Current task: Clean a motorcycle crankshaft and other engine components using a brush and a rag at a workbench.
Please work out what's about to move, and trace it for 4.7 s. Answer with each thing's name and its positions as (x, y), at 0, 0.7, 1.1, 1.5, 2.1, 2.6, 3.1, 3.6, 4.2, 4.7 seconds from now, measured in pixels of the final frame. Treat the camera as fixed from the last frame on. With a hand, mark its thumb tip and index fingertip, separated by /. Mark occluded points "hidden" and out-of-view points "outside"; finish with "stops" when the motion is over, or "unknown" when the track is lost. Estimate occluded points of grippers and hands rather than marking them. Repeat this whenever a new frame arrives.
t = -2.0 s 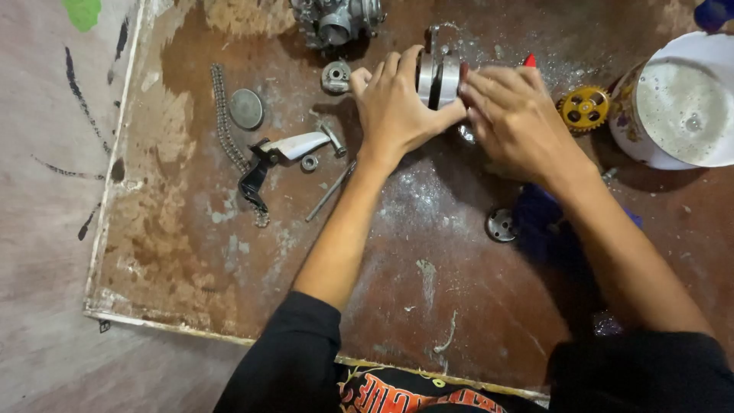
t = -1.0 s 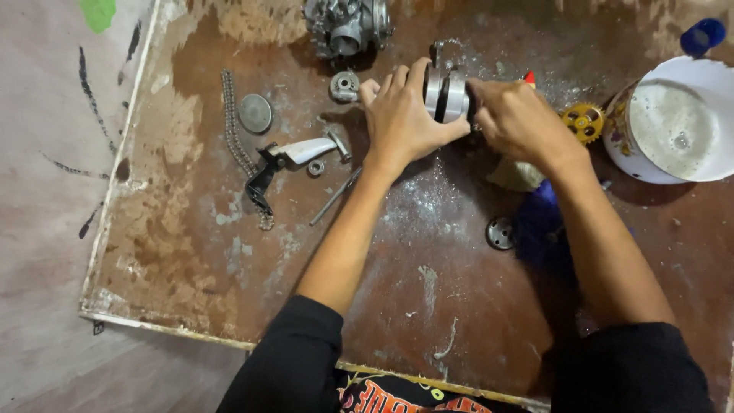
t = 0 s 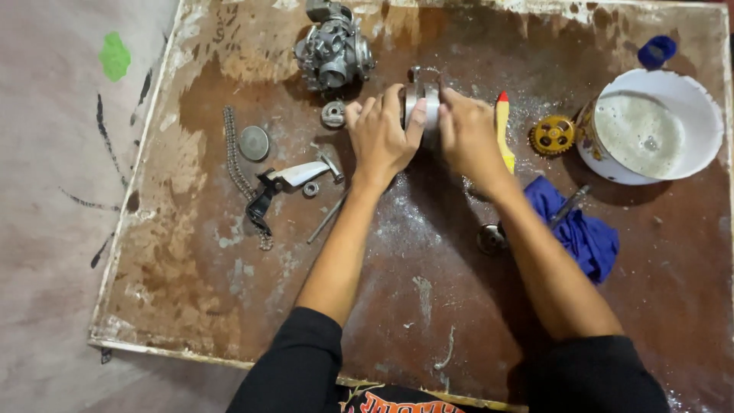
reddish-brown sandpaper piece: (443, 94) (487, 101) (512, 105) (487, 123) (504, 114) (427, 95) (427, 158) (429, 80) (428, 94) (431, 117)
left hand: (421, 101)/(400, 90) (424, 102)/(399, 95) (421, 101)/(397, 94) (420, 105)/(396, 94) (422, 105)/(395, 93) (398, 135)/(407, 74) (406, 150)/(410, 77) (398, 144)/(410, 75) (387, 136)/(401, 76) (409, 142)/(403, 74)
right hand: (442, 109)/(443, 120) (535, 103)/(521, 85) (519, 99)/(504, 98) (499, 117)/(481, 124) (505, 115)/(494, 130) (426, 136)/(422, 104) (455, 179)/(428, 173) (421, 118)/(440, 94) (431, 112)/(449, 85) (434, 141)/(443, 137)

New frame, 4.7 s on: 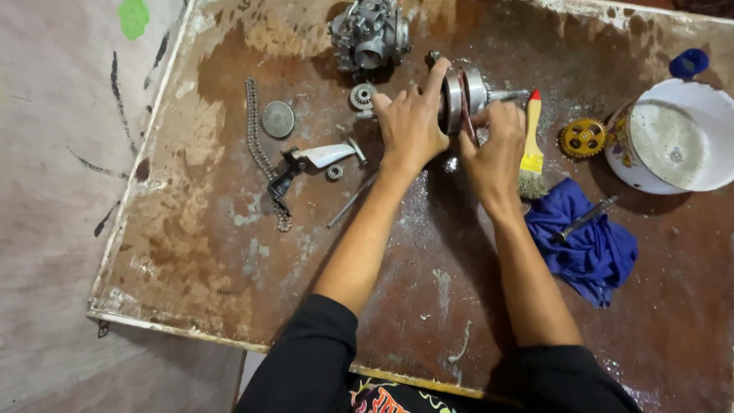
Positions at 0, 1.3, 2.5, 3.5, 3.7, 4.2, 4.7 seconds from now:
steel motorcycle crankshaft: (461, 99) (463, 97) (464, 143) (453, 121) (454, 127) (449, 125) (465, 132)
reddish-brown sandpaper piece: (467, 106) (470, 126) (499, 127) (466, 95) (459, 85) (456, 91) (520, 100)
left hand: (437, 131)/(442, 59) (452, 128)/(443, 57) (466, 187)/(438, 106) (466, 162)/(437, 87) (468, 171)/(445, 95) (471, 165)/(439, 97) (474, 167)/(443, 112)
right hand: (466, 131)/(477, 127) (470, 131)/(481, 137) (491, 155)/(496, 134) (466, 138)/(463, 117) (469, 105)/(463, 82) (463, 127)/(459, 108) (519, 102)/(559, 55)

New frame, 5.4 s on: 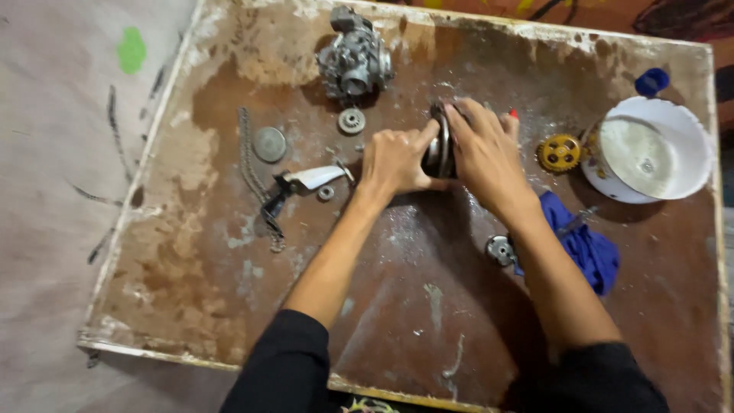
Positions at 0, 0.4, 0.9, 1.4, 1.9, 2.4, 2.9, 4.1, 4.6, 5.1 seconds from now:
steel motorcycle crankshaft: (444, 147) (445, 145) (452, 145) (444, 148) (453, 160) (453, 163) (449, 168) (458, 186) (452, 179) (444, 173)
reddish-brown sandpaper piece: (451, 117) (459, 119) (458, 127) (456, 136) (518, 200) (511, 224) (474, 189) (461, 222) (509, 155) (446, 168)
left hand: (457, 189)/(432, 125) (453, 189)/(430, 125) (457, 186)/(431, 128) (458, 197)/(429, 126) (459, 196)/(431, 136) (466, 203)/(435, 141) (468, 159)/(418, 161) (443, 205)/(465, 149) (438, 211)/(459, 143) (429, 185)/(453, 134)
right hand: (456, 138)/(448, 107) (453, 164)/(468, 108) (462, 184)/(458, 153) (454, 182)/(452, 158) (539, 221)/(531, 200) (529, 232)/(526, 225) (504, 172)/(499, 170) (480, 203)/(478, 205) (538, 166)/(533, 148) (458, 195)/(451, 167)

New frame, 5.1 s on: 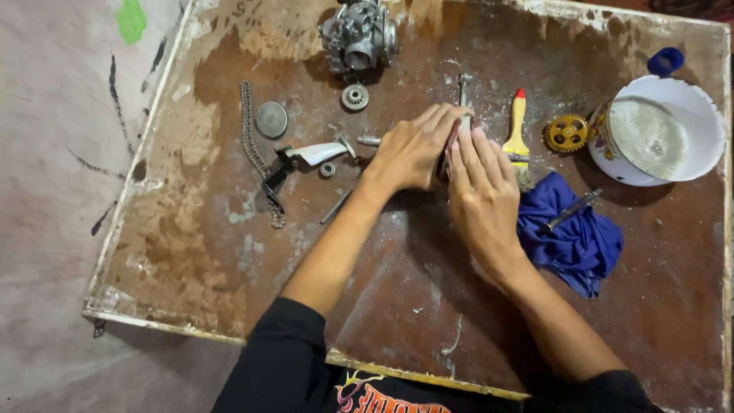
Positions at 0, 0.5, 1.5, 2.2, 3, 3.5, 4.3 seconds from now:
steel motorcycle crankshaft: (450, 149) (448, 149) (458, 151) (455, 158) (449, 157) (444, 160) (442, 162)
reddish-brown sandpaper piece: (452, 142) (453, 140) (541, 92) (521, 116) (458, 154) stops
left hand: (433, 161)/(461, 109) (452, 181)/(463, 105) (446, 193)/(459, 109) (453, 141)/(460, 121) (461, 210)/(454, 117) (454, 198)/(458, 117) (459, 211)/(450, 120)
right hand: (463, 170)/(458, 141) (460, 168)/(457, 139) (552, 105)/(543, 79) (526, 114)/(538, 111) (464, 135)/(470, 121) (452, 154)/(455, 138) (458, 170)/(451, 135)

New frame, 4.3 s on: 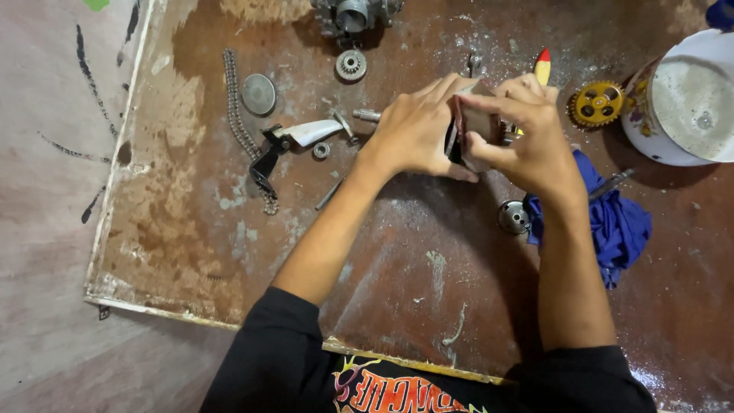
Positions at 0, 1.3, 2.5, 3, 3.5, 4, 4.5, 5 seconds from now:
steel motorcycle crankshaft: (455, 132) (456, 132) (459, 127) (461, 135) (468, 129) (468, 129) (467, 131) (448, 116)
reddish-brown sandpaper piece: (476, 124) (474, 115) (477, 106) (473, 116) (555, 77) (497, 103) (503, 106) (460, 117)
left hand: (472, 188)/(466, 81) (474, 186)/(471, 83) (476, 183)/(466, 72) (473, 186)/(469, 78) (473, 180)/(473, 79) (471, 138)/(469, 76) (476, 133)/(470, 76) (458, 157)/(448, 71)
right hand: (473, 142)/(465, 101) (468, 121)/(476, 111) (473, 110)/(480, 104) (483, 92)/(490, 92) (577, 55)/(564, 68) (503, 75)/(501, 82) (512, 79)/(507, 84) (461, 133)/(474, 95)

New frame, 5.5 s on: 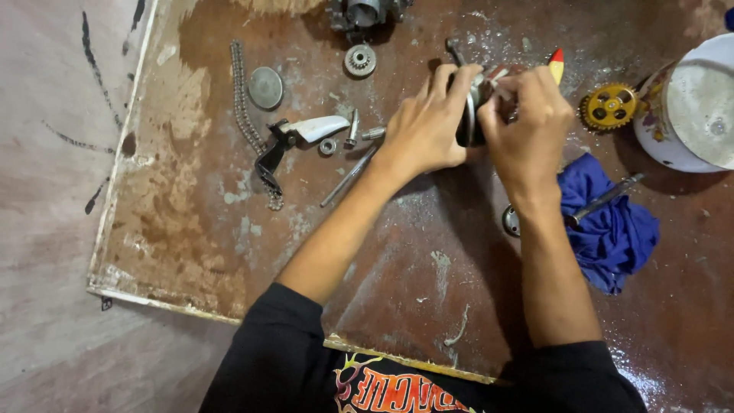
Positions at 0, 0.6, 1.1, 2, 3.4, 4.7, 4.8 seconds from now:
steel motorcycle crankshaft: (474, 112) (476, 114) (478, 115) (475, 121) (476, 127) (475, 134) (476, 133)
reddish-brown sandpaper piece: (495, 84) (495, 83) (493, 93) (676, 106) (680, 131) hidden hidden
yellow paintbrush with red tip: (555, 69) (555, 69) (555, 69) (555, 69) (555, 134) outside outside
left hand: (449, 147)/(467, 68) (445, 140)/(471, 77) (449, 143)/(472, 77) (468, 164)/(479, 84) (463, 170)/(475, 95) stops
right hand: (497, 94)/(504, 90) (506, 84)/(512, 93) (501, 85)/(509, 92) (660, 115)/(672, 97) (541, 95)/(563, 117) outside (729, 84)/outside

